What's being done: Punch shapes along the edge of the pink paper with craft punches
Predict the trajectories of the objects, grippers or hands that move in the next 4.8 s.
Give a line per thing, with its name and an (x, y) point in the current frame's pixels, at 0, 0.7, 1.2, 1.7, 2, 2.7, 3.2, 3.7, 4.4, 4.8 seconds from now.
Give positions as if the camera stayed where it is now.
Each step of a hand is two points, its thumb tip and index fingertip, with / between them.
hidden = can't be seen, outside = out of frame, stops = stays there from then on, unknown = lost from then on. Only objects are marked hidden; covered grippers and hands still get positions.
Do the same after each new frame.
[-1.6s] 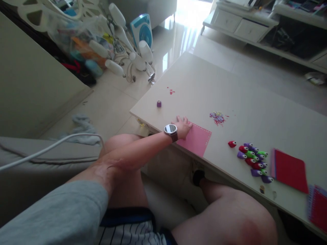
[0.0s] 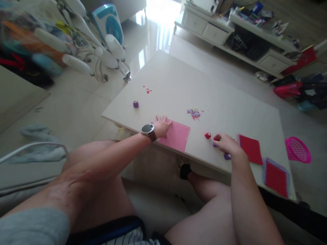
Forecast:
purple craft punch: (215, 144) (198, 140) (194, 140) (190, 141) (189, 141) stops
left hand: (167, 139)/(172, 123) (176, 147)/(183, 144) (177, 143)/(179, 146) (178, 143)/(180, 145) (178, 143)/(180, 144) (177, 137)/(181, 135) (175, 141)/(182, 135) (175, 142)/(183, 136) stops
right hand: (215, 142)/(214, 142) (199, 143)/(196, 140) (193, 142)/(192, 141) (190, 142)/(187, 141) (190, 143)/(187, 142) (189, 145)/(187, 143) (187, 142)/(189, 142) (186, 141)/(188, 142) (186, 142)/(189, 141) (188, 144)/(187, 139)

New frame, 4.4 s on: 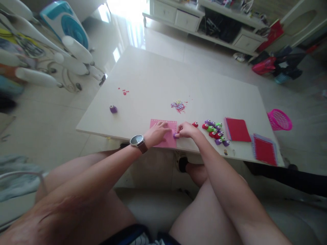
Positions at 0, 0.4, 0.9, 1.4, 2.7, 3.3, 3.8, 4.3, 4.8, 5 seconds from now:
pink paper sheet: (163, 133) (163, 133) (163, 134) (162, 133) (157, 128) (157, 129) (157, 129) (162, 127) stops
purple craft punch: (176, 135) (177, 136) (179, 133) (192, 134) hidden hidden (191, 134) (190, 135) (167, 129) (158, 124)
left hand: (165, 139)/(172, 133) (166, 140)/(172, 133) (165, 139)/(172, 132) (165, 140)/(171, 132) (162, 137)/(161, 135) (162, 139)/(163, 136) (162, 138)/(162, 137) (164, 140)/(169, 134) (174, 125)/(172, 123) (167, 120)/(162, 117)
right hand: (176, 137)/(178, 136) (178, 139)/(176, 134) (182, 135)/(178, 133) (195, 135)/(191, 133) (180, 135)/(173, 128) (185, 128)/(179, 122) (188, 123)/(184, 116) (193, 136)/(190, 131) (172, 130)/(164, 121) (165, 123)/(158, 117)

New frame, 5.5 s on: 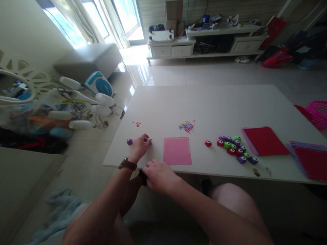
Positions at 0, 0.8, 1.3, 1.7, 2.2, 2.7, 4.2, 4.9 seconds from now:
purple craft punch: (149, 142) (137, 139) (128, 137) stops
red craft punch: (220, 143) (220, 143) (220, 143) (220, 143) (219, 144) (207, 156) (190, 159) (190, 159)
left hand: (150, 139)/(150, 140) (143, 140)/(138, 138) (168, 149)/(170, 145) (182, 168)/(187, 157) (181, 170)/(185, 162) (180, 169)/(183, 167) (185, 165)/(186, 165) (184, 165)/(186, 166)
right hand: (148, 177)/(147, 175) (153, 197)/(151, 193) (174, 159)/(173, 159) (216, 142)/(215, 138) (221, 146)/(220, 143) (208, 157)/(210, 156) (192, 157)/(191, 157) (191, 158)/(190, 157)

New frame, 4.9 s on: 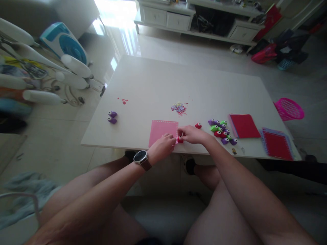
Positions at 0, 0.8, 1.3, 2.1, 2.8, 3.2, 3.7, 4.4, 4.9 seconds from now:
red craft punch: (180, 140) (181, 140) (178, 140) (178, 139) (180, 139) (180, 139) (193, 135) (192, 136) hidden
left hand: (174, 145)/(175, 147) (170, 143)/(170, 141) (171, 143)/(170, 140) (171, 143)/(170, 140) (171, 143)/(169, 140) (171, 143)/(169, 140) (171, 144)/(169, 140) (166, 149)/(168, 149) (163, 144)/(165, 146)
right hand: (181, 139)/(180, 138) (181, 142)/(183, 141) (179, 141)/(181, 139) (179, 140)/(180, 139) (179, 140)/(181, 138) (181, 140)/(179, 137) (194, 136)/(194, 135) (194, 139)/(192, 136) (187, 138)/(185, 137)

